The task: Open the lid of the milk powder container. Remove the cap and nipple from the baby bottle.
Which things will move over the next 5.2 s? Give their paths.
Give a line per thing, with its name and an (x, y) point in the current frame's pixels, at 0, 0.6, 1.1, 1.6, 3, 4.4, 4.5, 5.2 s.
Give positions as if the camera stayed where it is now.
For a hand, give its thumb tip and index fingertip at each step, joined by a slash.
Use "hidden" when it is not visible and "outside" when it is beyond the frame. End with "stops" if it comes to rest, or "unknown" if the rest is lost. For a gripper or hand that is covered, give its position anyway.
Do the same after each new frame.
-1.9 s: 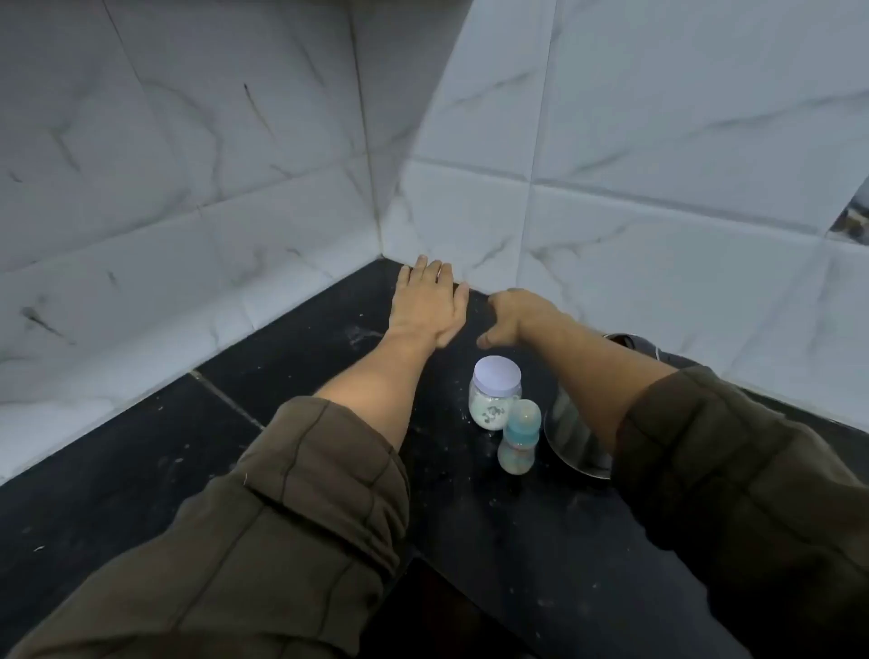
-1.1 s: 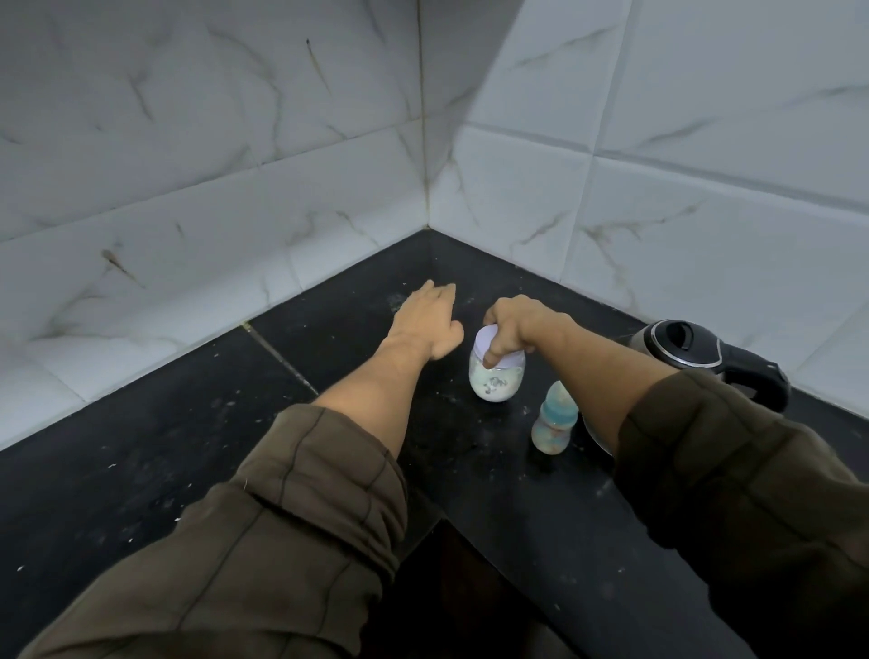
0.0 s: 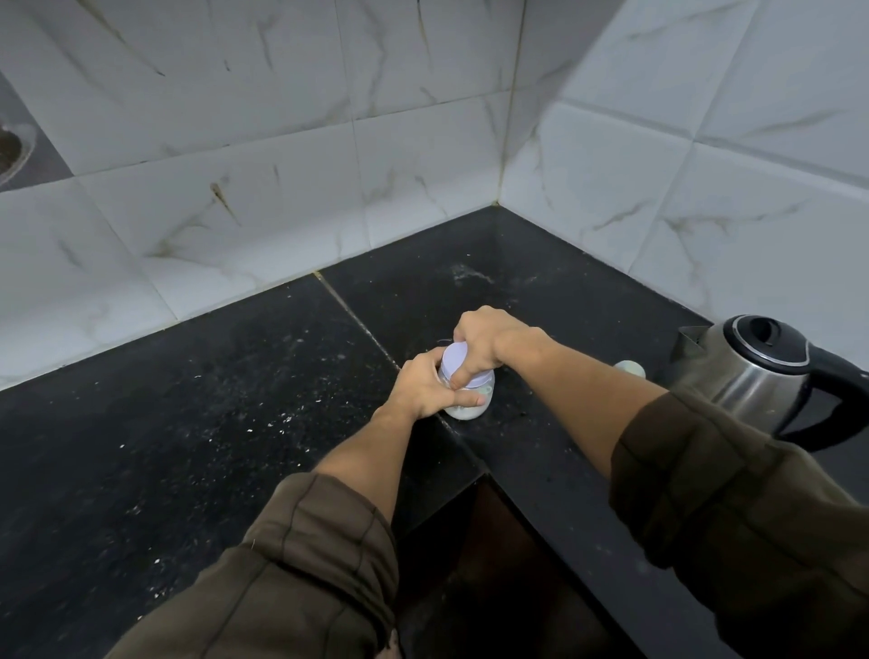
round lavender lid: (463, 361) (463, 360) (462, 360) (461, 360) (453, 310) (450, 344) stops
small clear baby bottle: (604, 414) (604, 414) (604, 414) (604, 414) (604, 414) (604, 414) (604, 414) (578, 397)
clear dome bottle cap: (629, 371) (629, 371) (629, 371) (629, 371) (629, 371) (629, 371) (629, 371) (606, 353)
nipple with teal ring: (615, 395) (615, 395) (615, 395) (615, 395) (615, 395) (615, 395) (615, 395) (594, 369)
left hand: (482, 404)/(460, 365) (480, 404)/(462, 365) (480, 405)/(461, 367) (480, 404)/(461, 368) (416, 310)/(410, 320) (580, 310)/(582, 282) (586, 331)/(591, 300) (617, 390)/(591, 371)
right hand: (455, 390)/(469, 360) (467, 389)/(456, 332) (472, 388)/(452, 341) (465, 387)/(456, 341) (439, 315)/(442, 294) (605, 334)/(612, 322) (616, 352)/(622, 339) (592, 361)/(617, 363)

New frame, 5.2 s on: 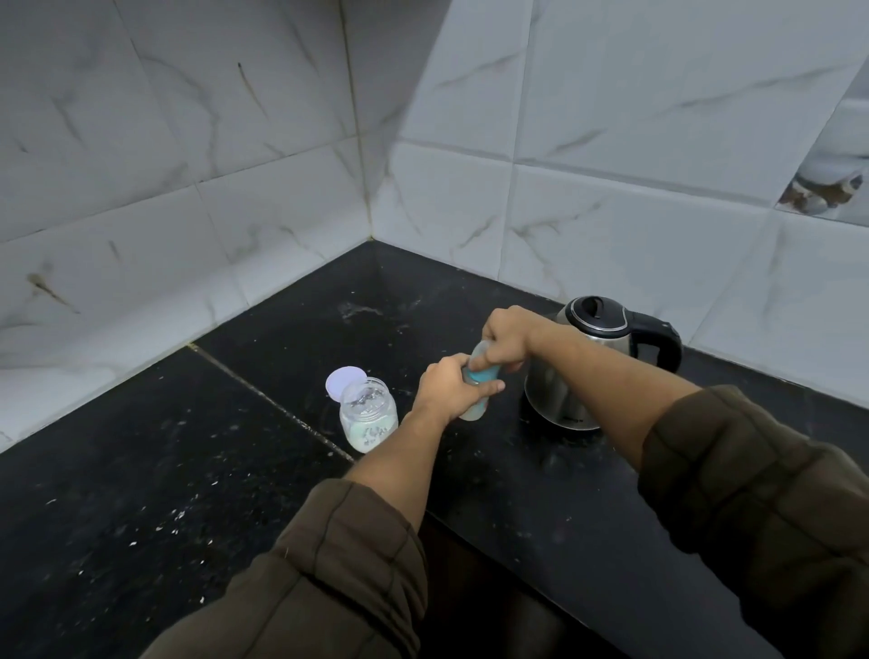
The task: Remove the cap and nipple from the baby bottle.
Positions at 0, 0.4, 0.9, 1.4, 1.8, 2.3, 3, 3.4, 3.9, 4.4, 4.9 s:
small clear baby bottle: (474, 401) (470, 400) (478, 392) (474, 400) (484, 400) (496, 410) (490, 390) (470, 371) (467, 371) stops
clear dome bottle cap: (482, 356) (480, 355) (488, 346) (507, 335) (539, 418) (552, 468) (559, 470) stops
nipple with teal ring: (479, 372) (472, 369) (486, 364) (480, 362) (489, 363) (500, 372) (493, 350) (472, 334) stops
left hand: (500, 386)/(477, 375) (496, 388)/(479, 376) (502, 376)/(486, 369) (494, 381)/(473, 367) (506, 377)/(482, 362) (518, 387)/(494, 372) (513, 369)/(492, 355) (493, 363)/(470, 352) (487, 366)/(473, 353) (483, 352)/(466, 334) (484, 355)/(466, 334)
right hand: (473, 367)/(494, 362) (482, 376)/(477, 361) (474, 365)/(497, 350) (512, 357)/(500, 335) (549, 439)/(538, 411) (561, 486)/(546, 452) (483, 360)/(506, 343) (460, 343)/(488, 340) (468, 353)/(469, 330) (452, 326)/(477, 317) (458, 328)/(463, 305)

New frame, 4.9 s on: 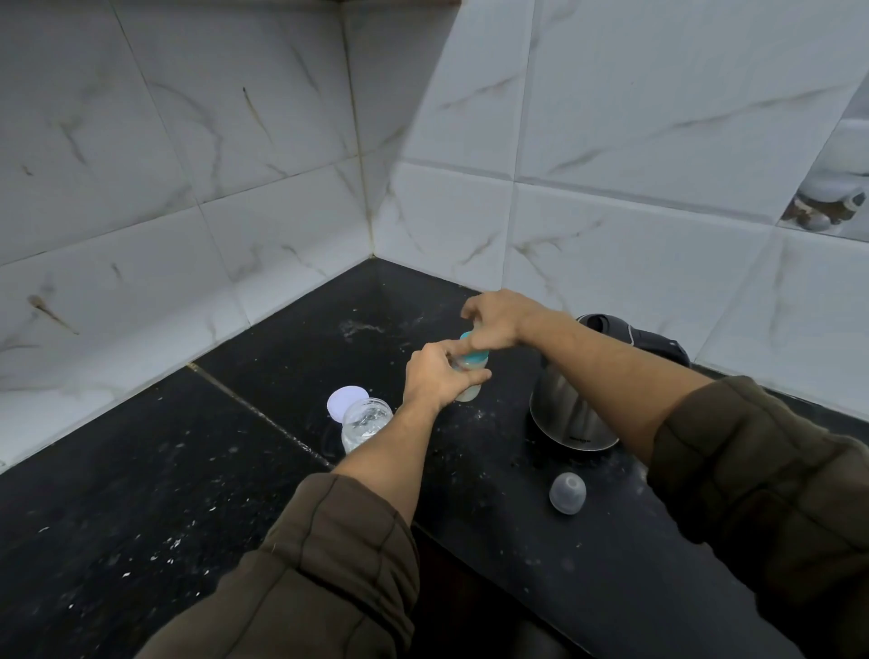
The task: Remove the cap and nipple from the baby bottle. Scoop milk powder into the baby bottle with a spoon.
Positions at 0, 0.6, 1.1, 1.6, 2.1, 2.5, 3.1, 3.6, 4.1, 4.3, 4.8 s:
small clear baby bottle: (468, 385) (468, 382) (468, 384) (469, 383) (473, 380) (471, 381) (460, 395) (469, 413) (465, 418) stops
nipple with teal ring: (472, 351) (471, 349) (470, 347) (471, 345) (473, 343) (473, 342) (504, 381) (517, 483) (522, 497) stops
left hand: (488, 374)/(469, 352) (488, 370)/(467, 352) (490, 375)/(469, 358) (491, 376)/(470, 359) (495, 372)/(474, 354) (494, 375)/(473, 360) (480, 391)/(455, 382) (493, 413)/(463, 402) (491, 421)/(458, 406) (492, 408)/(444, 386) (398, 335)/(370, 337)
right hand: (462, 347)/(467, 323) (454, 349)/(470, 322) (472, 354)/(460, 327) (477, 357)/(460, 332) (482, 357)/(467, 337) (472, 359)/(474, 336) (503, 403)/(508, 384) (528, 499)/(514, 468) (509, 517)/(513, 479) (492, 484)/(521, 465) (420, 356)/(444, 363)

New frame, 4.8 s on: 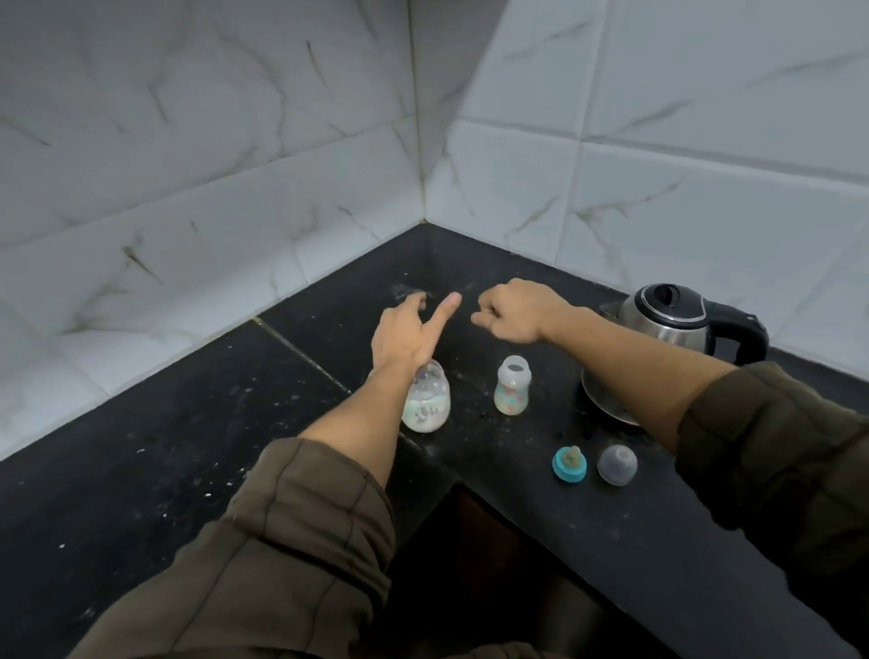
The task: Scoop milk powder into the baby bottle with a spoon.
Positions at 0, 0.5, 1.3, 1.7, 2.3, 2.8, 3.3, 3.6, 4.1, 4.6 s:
clear milk powder jar: (426, 401) (420, 396) (420, 316) (429, 310) (426, 314) (438, 308) (447, 308) (441, 303) (427, 297) (430, 309)
left hand: (456, 296)/(426, 298) (441, 412)/(412, 361) (444, 339)/(421, 294) (454, 327)/(434, 285) (457, 333)/(441, 301) (463, 333)/(447, 291) (467, 336)/(447, 281) (459, 332)/(431, 275) (449, 326)/(408, 273) (452, 336)/(413, 285)
right hand: (476, 318)/(500, 327) (444, 343)/(433, 348) (410, 348)/(427, 341) (399, 342)/(421, 321) (435, 328)/(445, 327) (467, 312)/(460, 313) (462, 311)/(460, 310) (469, 298)/(461, 308) (472, 295)/(463, 296) (475, 303)/(467, 303)

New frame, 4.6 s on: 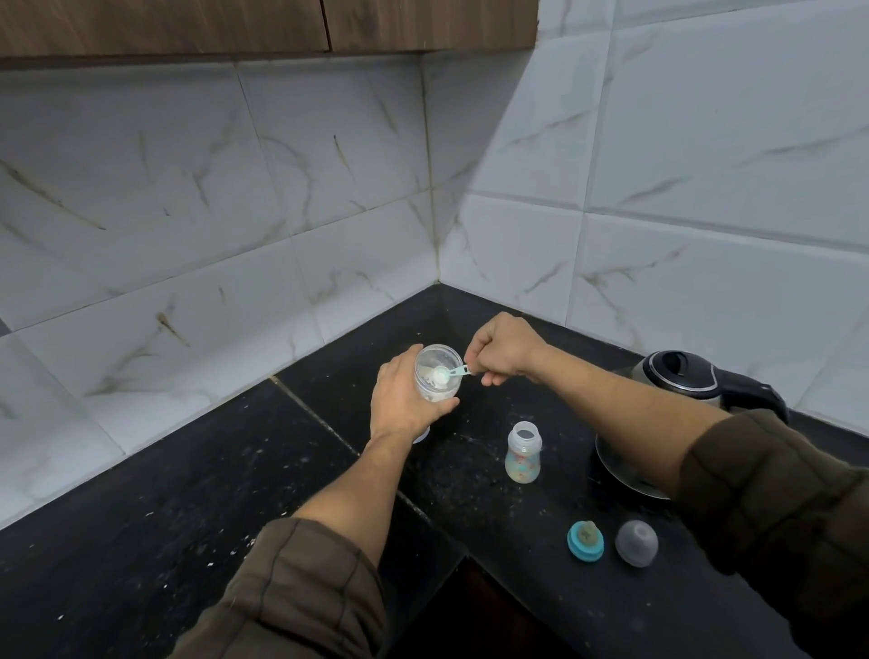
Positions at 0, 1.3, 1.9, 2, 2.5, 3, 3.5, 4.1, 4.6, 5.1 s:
clear milk powder jar: (436, 376) (440, 434) (438, 448) stops
small clear baby bottle: (523, 454) (523, 454) (523, 454) (523, 454) (523, 454) (530, 443) (528, 417) (526, 407) (525, 425) (526, 458)
small pale green scoop: (449, 372) (450, 388) (470, 386) (483, 373) (543, 371) (552, 403) (546, 391) (541, 379) (549, 379) (545, 404)
left hand: (459, 401)/(422, 350) (466, 454)/(434, 408) (478, 447)/(403, 381) (495, 432)/(420, 360) (559, 446)/(489, 385) (547, 457)/(524, 431) (542, 426)/(521, 396) (543, 416)/(520, 386) (542, 437)/(520, 409) (537, 472)/(519, 444)
right hand: (481, 369)/(473, 368) (477, 388)/(474, 385) (498, 386)/(495, 383) (509, 377)/(506, 374) (577, 381)/(572, 381) (585, 410)/(582, 409) (580, 392)/(572, 393) (590, 407)/(582, 400) (580, 382)/(570, 385) (580, 402)/(570, 405)

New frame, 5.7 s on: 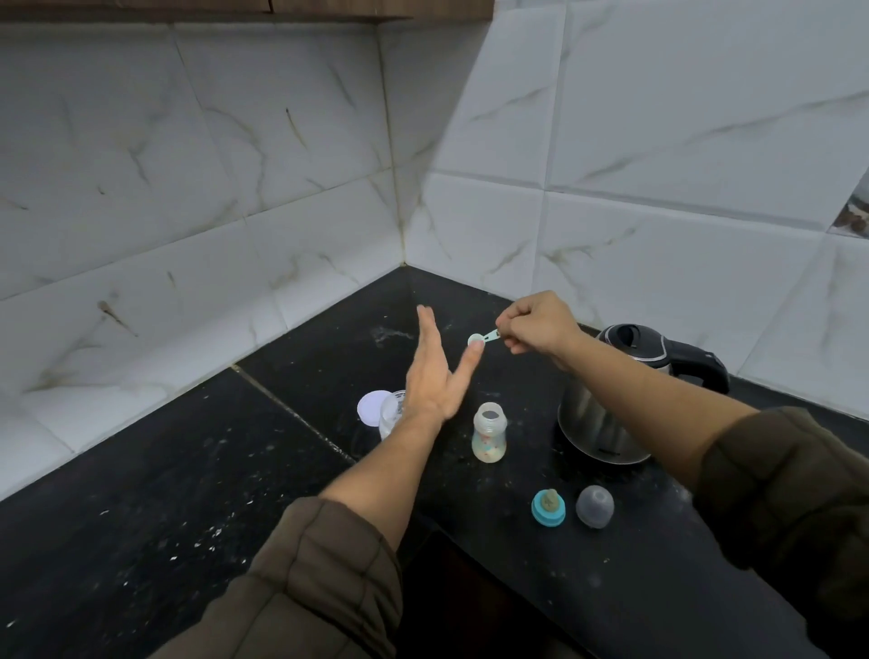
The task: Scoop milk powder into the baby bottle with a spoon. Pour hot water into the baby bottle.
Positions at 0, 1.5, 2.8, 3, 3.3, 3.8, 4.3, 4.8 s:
small clear baby bottle: (489, 433) (489, 433) (497, 433) (518, 421) (554, 404) (545, 385) (537, 376) (527, 374)
small pale green scoop: (483, 338) (406, 416) stops
steel electric kettle: (615, 395) (615, 395) (618, 396) (623, 398) (631, 403) (632, 401) (643, 376) (638, 370)
left hand: (478, 339)/(417, 303) (388, 341)/(358, 328) (511, 444)/(485, 419) (533, 430)/(509, 409) (569, 412)/(549, 391) (558, 395)/(541, 367) (549, 387)/(536, 356) (537, 387)/(527, 357)
right hand: (505, 333)/(497, 333) (419, 369)/(421, 368) (671, 328)/(697, 343) (674, 334)/(691, 362) (685, 342)/(690, 393) (685, 331)/(695, 366) (664, 285)/(689, 315) (637, 271)/(665, 299)

